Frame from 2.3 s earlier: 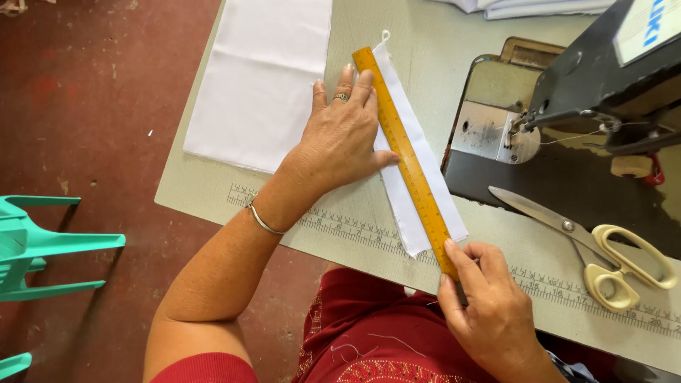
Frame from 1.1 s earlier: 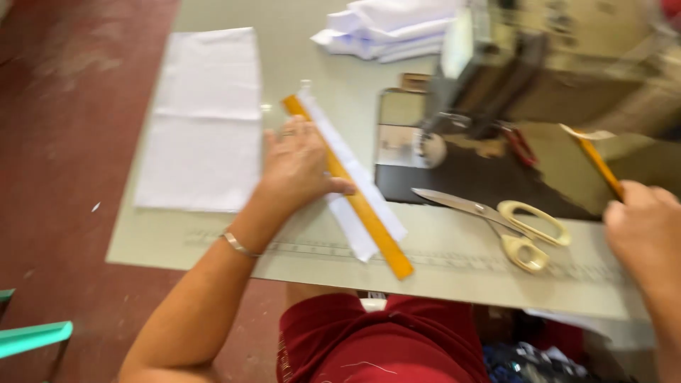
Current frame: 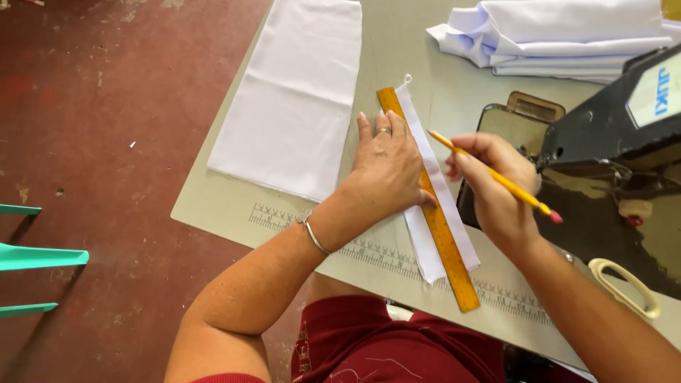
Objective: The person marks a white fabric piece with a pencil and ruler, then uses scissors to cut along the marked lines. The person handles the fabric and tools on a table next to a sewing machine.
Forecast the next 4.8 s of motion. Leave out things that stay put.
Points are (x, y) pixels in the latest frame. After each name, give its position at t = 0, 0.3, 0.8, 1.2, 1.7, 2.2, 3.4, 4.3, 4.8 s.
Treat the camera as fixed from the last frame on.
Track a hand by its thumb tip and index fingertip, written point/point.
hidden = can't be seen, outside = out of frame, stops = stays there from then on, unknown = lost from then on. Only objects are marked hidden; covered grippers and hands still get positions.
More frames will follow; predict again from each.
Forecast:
yellow ruler: (428, 200) (427, 199) (425, 198) (427, 198) (426, 196) (403, 193) (403, 188) stops
narrow white fabric strip: (433, 186) (431, 185) (430, 186) (432, 185) (430, 185) (410, 179) (408, 181) stops
yellow pencil: (495, 176) (453, 113) (451, 117) (477, 157) (513, 194) (499, 188) (494, 223) (467, 249) (466, 247)
left hand: (435, 208)/(398, 131) (433, 210)/(396, 131) (433, 209)/(396, 132) (434, 209)/(397, 132) (437, 207)/(400, 127) (415, 210)/(386, 121) (414, 212)/(386, 131) (395, 228)/(387, 122) (385, 231)/(386, 122)
right hand: (460, 160)/(454, 146) (431, 110)/(424, 100) (426, 114)/(418, 105) (447, 155)/(437, 145) (476, 190)/(468, 181) (467, 179)/(457, 182) (458, 210)/(442, 212) (442, 270)/(451, 218) (443, 271)/(451, 218)

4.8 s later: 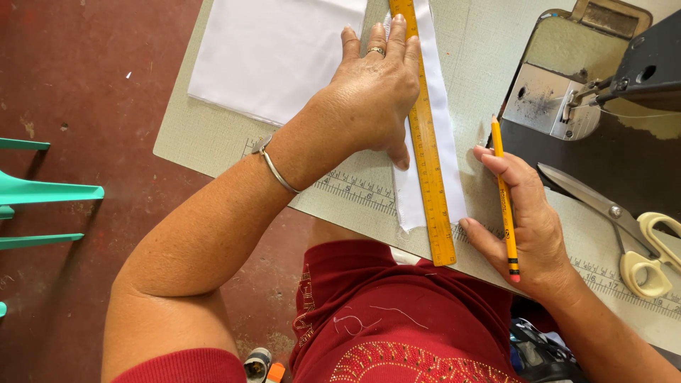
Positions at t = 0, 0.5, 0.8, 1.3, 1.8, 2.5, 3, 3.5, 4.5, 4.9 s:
yellow pencil: (504, 198) (508, 207) (481, 206) (540, 182) (529, 140) (558, 220) (576, 173) (546, 164) (525, 79) outside
left hand: (402, 174)/(412, 34) (405, 173)/(415, 35) (420, 174)/(416, 35) (433, 176)/(416, 38) (432, 177)/(415, 37) (430, 180)/(413, 39) (434, 174)/(415, 39) (433, 175)/(464, 55) (434, 172)/(421, 61) (434, 175)/(421, 59)
right hand: (467, 222)/(485, 160) (466, 212)/(483, 166) (448, 212)/(456, 171) (503, 169)/(492, 138) (497, 123)/(474, 117) (509, 202)/(486, 204) (538, 162)/(522, 154) (512, 153)/(494, 147) (495, 88)/(484, 106) (484, 8)/(474, 28)

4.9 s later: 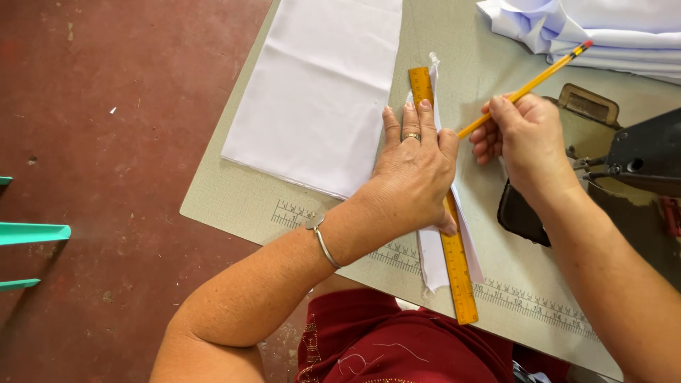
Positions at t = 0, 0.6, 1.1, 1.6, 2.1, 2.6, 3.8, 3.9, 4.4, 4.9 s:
yellow ruler: (447, 196) (447, 199) (448, 211) (452, 212) (453, 204) (458, 214) (457, 201) (463, 203) (460, 208) (442, 242)
narrow white fabric strip: (446, 187) (446, 188) (447, 193) (449, 195) (454, 193) (457, 199) (464, 189) (472, 191) (466, 191) (451, 232)
yellow pencil: (522, 91) (520, 25) (537, 98) (561, 170) (599, 277) (613, 306) outside outside outside outside
cream-handled scissors: (648, 296) (648, 296) (648, 296) (648, 296) (648, 296) (648, 296) (648, 296) (648, 296) (628, 283) (611, 309)
left hand: (452, 236)/(440, 134) (452, 238)/(438, 136) (453, 237)/(438, 144) (457, 235)/(441, 140) (457, 236)/(440, 145) (459, 235)/(441, 144) (447, 262)/(449, 179) (454, 258)/(454, 176) (484, 244)/(454, 163) (440, 287)/(451, 205)
right hand: (494, 97)/(485, 112) (487, 28)/(477, 37) (496, 92)/(486, 96) (511, 151)/(499, 154) (535, 250)/(520, 244) (537, 266)/(520, 259) (641, 332)/(610, 325) outside/(658, 307) (639, 322)/(648, 282) (607, 343)/(595, 286)

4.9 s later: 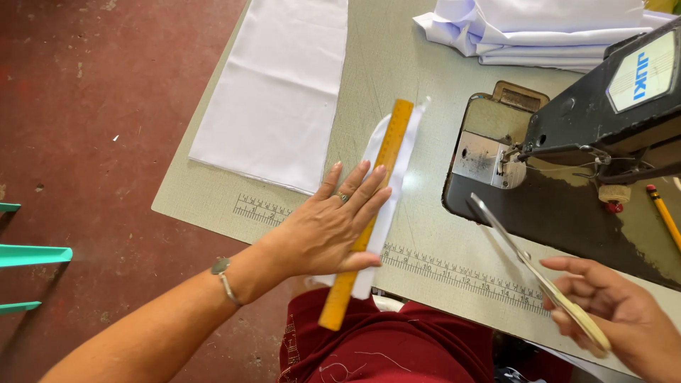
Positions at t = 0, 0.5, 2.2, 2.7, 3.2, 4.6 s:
yellow ruler: (367, 214) (356, 227) (378, 201) (386, 156) (489, 168) (489, 168)
narrow white fabric strip: (375, 204) (365, 210) (370, 190) (388, 142) (392, 142) (536, 211)
cream-handled scissors: (537, 274) (485, 200) (535, 251) hidden hidden outside
left hand: (384, 264)/(389, 189) (363, 280)/(378, 204) (390, 246)/(386, 172) (415, 203)/(394, 128) (471, 359)/(471, 347) (491, 262)/(500, 259)
right hand: (554, 316)/(543, 264) (492, 227)/(482, 196) (549, 298)/(546, 256) unknown

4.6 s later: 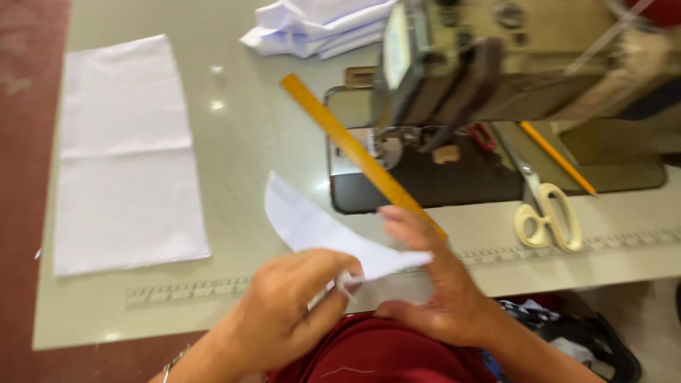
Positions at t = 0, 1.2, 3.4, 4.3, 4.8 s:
narrow white fabric strip: (332, 236) hidden (478, 215) stops
wide folded white fabric piece: (128, 155) (132, 163) (203, 221) (195, 224) (193, 224)
left hand: (344, 283)/(354, 274) (142, 208)/(113, 188) (283, 277)/(283, 276) (251, 272)/(251, 276) (255, 273)/(254, 275)
right hand: (384, 304)/(390, 225) (439, 221)/(441, 184) unknown

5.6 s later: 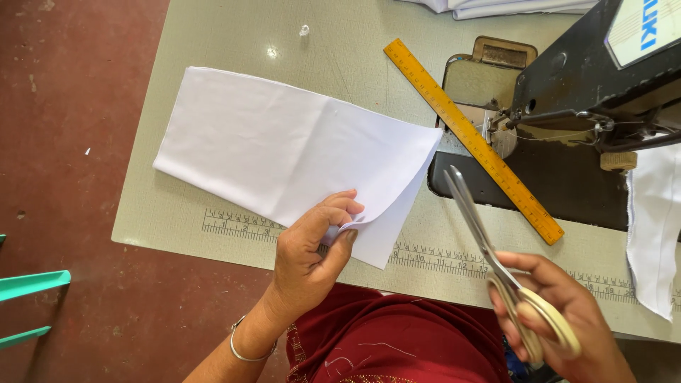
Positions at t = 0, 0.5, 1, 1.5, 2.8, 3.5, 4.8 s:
cream-handled scissors: (502, 272) (477, 252) (460, 246) (456, 229) (457, 223) (451, 225) (465, 236)
wide folded white fabric piece: (298, 157) (298, 155) (301, 156) (299, 158) (295, 173) stops
left hand: (347, 228)/(349, 231) (351, 230)/(352, 230) (380, 260)/(364, 238) (408, 203)/(398, 138) (411, 207)/(396, 141) stops
right hand: (515, 317)/(496, 261) (487, 282)/(468, 237) (464, 274)/(455, 234) (460, 257)/(454, 219) (460, 256)/(455, 215) (453, 262)/(452, 220) (469, 275)/(460, 229)

